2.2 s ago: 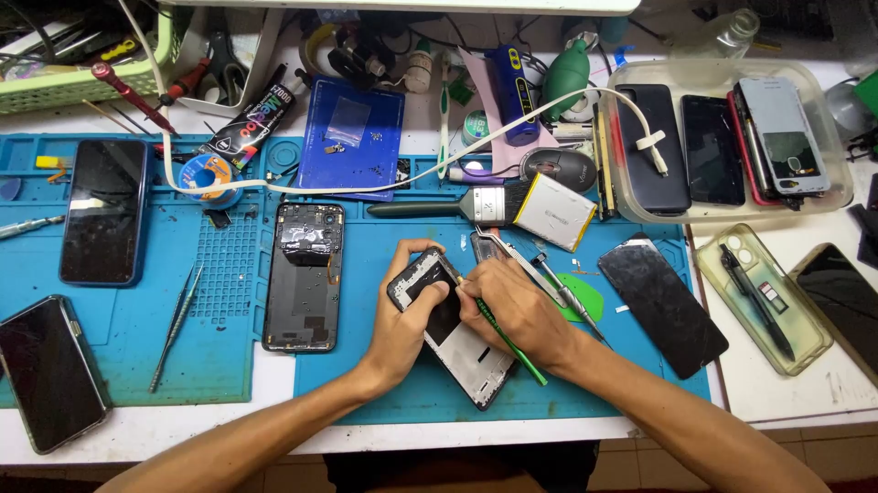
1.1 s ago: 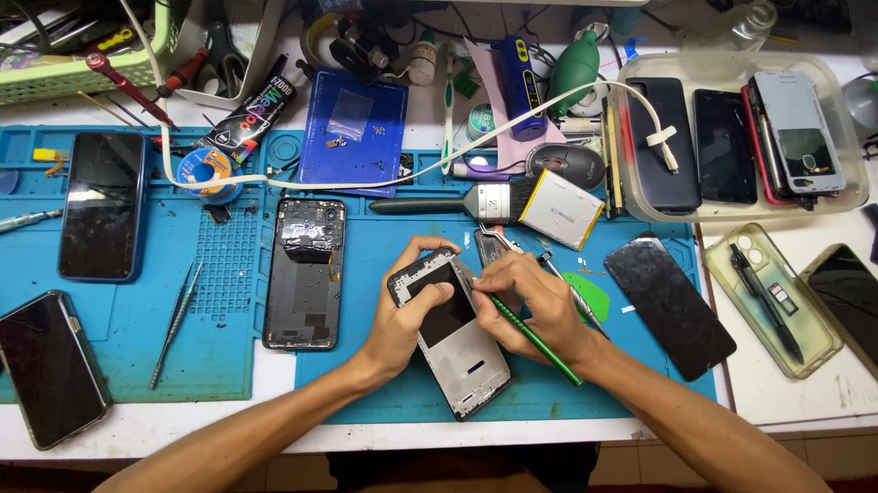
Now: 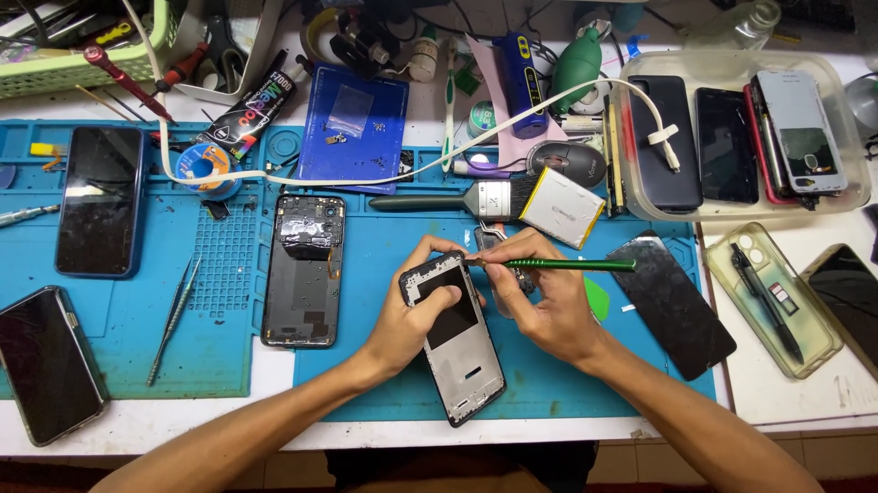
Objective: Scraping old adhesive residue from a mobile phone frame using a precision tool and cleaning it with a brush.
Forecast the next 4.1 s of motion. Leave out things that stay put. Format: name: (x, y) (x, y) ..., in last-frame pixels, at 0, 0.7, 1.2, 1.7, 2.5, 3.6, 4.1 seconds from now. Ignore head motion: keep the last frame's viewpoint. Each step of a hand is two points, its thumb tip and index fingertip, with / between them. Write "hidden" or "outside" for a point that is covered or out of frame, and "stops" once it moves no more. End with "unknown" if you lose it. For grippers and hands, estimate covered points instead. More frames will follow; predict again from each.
silver and black phone frame: (453, 338) (455, 341) (451, 325) stops
green precision knife: (549, 263) (540, 265) (544, 301) (512, 314) (513, 315) (507, 321) (504, 337)
left hand: (461, 292)/(471, 259) (466, 298)/(477, 265) (443, 275)/(449, 244) (443, 271)/(444, 237) stops
right hand: (493, 266)/(487, 259) (489, 262)/(482, 258) (480, 270)/(486, 267) (479, 282)/(477, 270) (479, 282)/(474, 275) (465, 282)/(465, 282) (459, 299)/(464, 297)

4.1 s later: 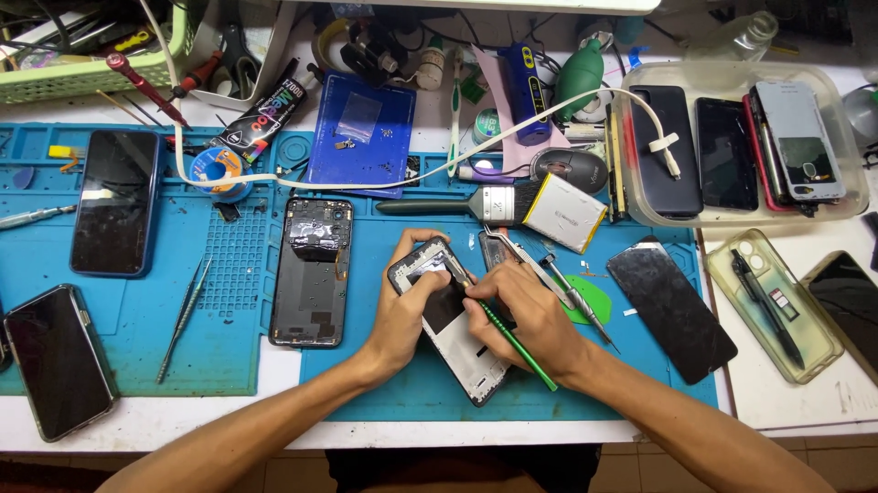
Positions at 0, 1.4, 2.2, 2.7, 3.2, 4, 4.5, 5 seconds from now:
green precision knife: (508, 337) (504, 332) (510, 326) (513, 328) (508, 331) (504, 324) (523, 318) (521, 317)
right hand: (463, 299)/(468, 297) (465, 292)/(472, 295) (471, 288)/(475, 283) (476, 288)/(481, 284) (471, 292)/(474, 290) (469, 287)/(473, 283) (482, 281)/(483, 279) (479, 280)/(482, 282)

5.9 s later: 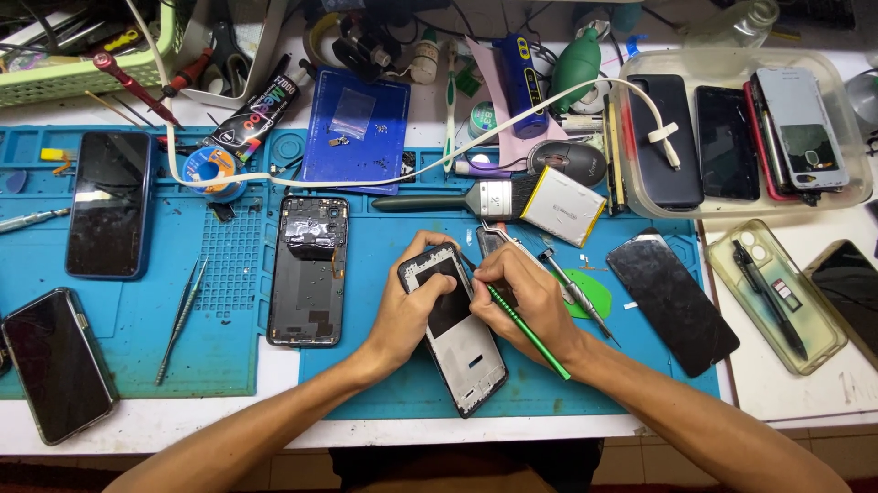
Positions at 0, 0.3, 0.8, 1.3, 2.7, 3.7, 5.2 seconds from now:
green precision knife: (519, 320) (513, 319) (512, 317) (514, 318) (516, 334) (519, 339) (530, 313)
left hand: (449, 280)/(459, 250) (448, 280)/(458, 250) (449, 283)/(458, 254) (448, 285)/(459, 253) (450, 284)/(459, 252) (449, 283)/(457, 251) (464, 294)/(475, 260)

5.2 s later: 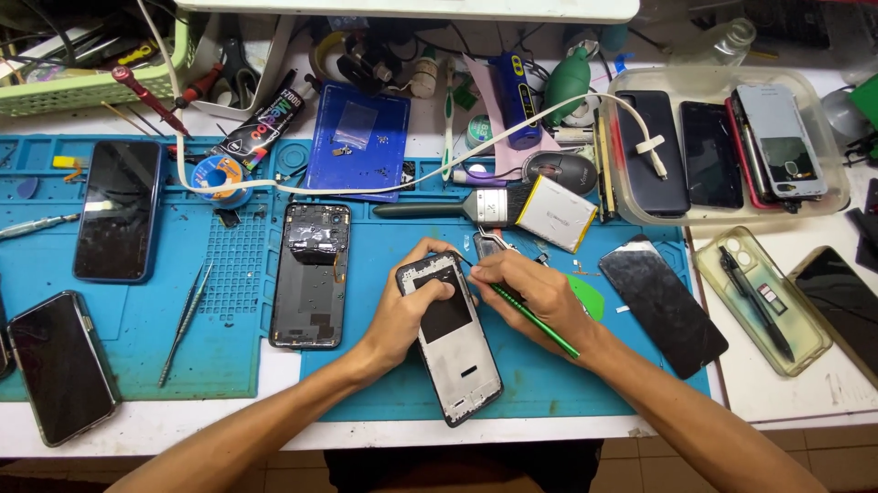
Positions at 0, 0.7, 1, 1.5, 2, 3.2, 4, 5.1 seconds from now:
silver and black phone frame: (450, 338) (446, 335) (446, 335) (452, 347) (459, 351) (431, 309) (420, 287) (429, 283)
green precision knife: (525, 312) (523, 328) (536, 298) (546, 303) (553, 305) (508, 294) (489, 297) (489, 297)
white and green toothbrush: (449, 120) (449, 120) (449, 120) (449, 120) (449, 120) (449, 120) (449, 120) (462, 132)
left hand: (463, 294)/(473, 261) (447, 286)/(459, 256) (467, 299)/(483, 264) (482, 334)/(495, 307) (489, 329)/(499, 311) (431, 261)/(436, 235) (377, 211)/(452, 224) (387, 204)/(456, 219)
right hand: (476, 279)/(476, 281) (470, 301)/(474, 298) (497, 259)/(483, 253) (479, 290)/(479, 271) (492, 273)/(490, 278) (479, 266)/(467, 263) (504, 220)/(492, 216) (466, 128)/(449, 131)

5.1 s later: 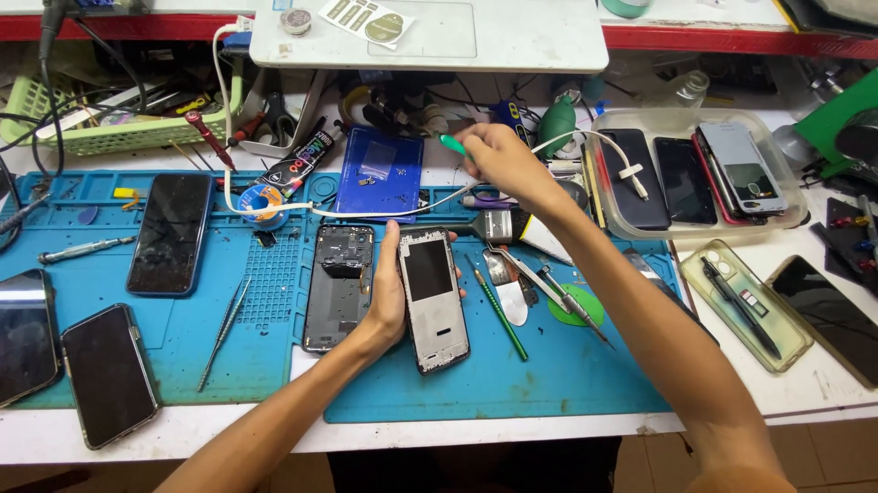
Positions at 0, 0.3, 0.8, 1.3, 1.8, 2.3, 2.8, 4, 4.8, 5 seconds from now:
silver and black phone frame: (434, 301) (419, 309) (424, 318) (423, 322) (423, 320) (407, 308) (374, 286) (323, 256) (379, 280) (381, 280)
white and green toothbrush: (464, 149) (488, 199) (507, 252) (496, 266) (510, 274) (501, 297) (489, 311) (478, 294) (451, 341) (473, 294)
left hand: (391, 224)/(459, 236) (373, 232)/(451, 243) (382, 237)/(458, 244) (377, 238)/(464, 275) (378, 240)/(457, 242) (351, 229)/(434, 226) (300, 213)/(397, 196) (213, 233)/(299, 170) (294, 218)/(397, 193) (297, 219)/(399, 193)
right hand: (468, 144)/(450, 147) (509, 215)/(488, 190) (514, 267)/(485, 238) (518, 274)/(478, 262) (528, 282)/(501, 274) (521, 297)/(488, 298) (511, 304)/(473, 311) (498, 301)/(458, 287) (473, 343)/(428, 336) (491, 304)/(451, 284)

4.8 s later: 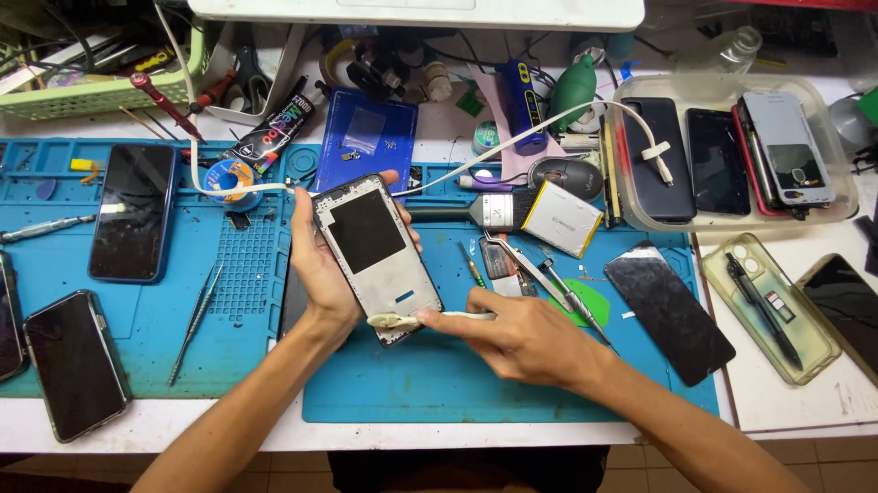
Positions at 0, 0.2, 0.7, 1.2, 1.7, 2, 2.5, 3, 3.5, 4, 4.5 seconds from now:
silver and black phone frame: (377, 259) (379, 259) (402, 279) (406, 283) (415, 293) (428, 318) (424, 309) (420, 302) (420, 302) (418, 299) (415, 292)
white and green toothbrush: (446, 318) (470, 272) (451, 306) (452, 305) (460, 290) (474, 261) (477, 255) (476, 262) (476, 263) (479, 258) (505, 245)
left hand: (295, 193)/(398, 174) (298, 194)/(400, 174) (338, 201)/(428, 188) (346, 203)/(437, 192) (355, 206)/(450, 206) (381, 222)/(478, 243) (372, 214)/(469, 230) (367, 211)/(454, 217) (369, 211)/(453, 216) (371, 214)/(451, 214) (361, 213)/(439, 209)
right hand: (469, 326)/(425, 317) (488, 288)/(449, 267) (477, 318)/(434, 306) (478, 315)/(436, 306) (483, 301)/(442, 288) (494, 274)/(456, 252) (493, 270)/(460, 249) (488, 278)/(459, 253) (489, 279)/(461, 252) (494, 275)/(462, 251) (503, 261)/(493, 234)

